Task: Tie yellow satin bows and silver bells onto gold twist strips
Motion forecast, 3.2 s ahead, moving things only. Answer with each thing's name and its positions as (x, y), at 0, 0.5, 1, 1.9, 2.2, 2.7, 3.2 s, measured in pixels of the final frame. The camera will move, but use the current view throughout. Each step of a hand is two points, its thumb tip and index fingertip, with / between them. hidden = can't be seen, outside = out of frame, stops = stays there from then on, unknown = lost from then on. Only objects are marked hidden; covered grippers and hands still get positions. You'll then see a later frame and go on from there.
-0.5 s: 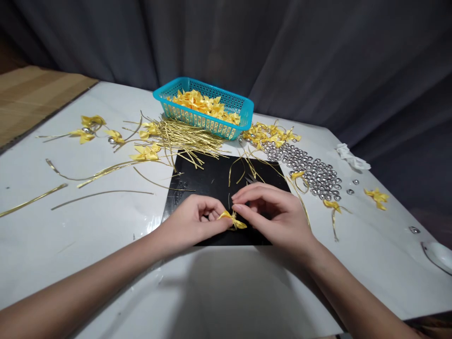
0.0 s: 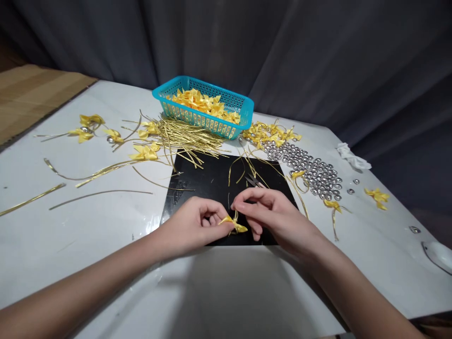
yellow satin bow with silver bell and gold twist strip: (234, 224) (235, 221) (233, 215) (228, 201) (226, 200) (232, 217) (233, 219)
left hand: (240, 227)/(224, 235) (241, 224)/(227, 234) (237, 215)/(224, 225) (231, 202)/(224, 211) (230, 201)/(223, 210) (239, 218)/(226, 230) (239, 218)/(226, 230)
right hand: (232, 203)/(234, 207) (240, 201)/(237, 209) (232, 203)/(236, 211) (243, 210)/(235, 213) (241, 213)/(234, 217) (241, 204)/(241, 209) (241, 198)/(239, 199)

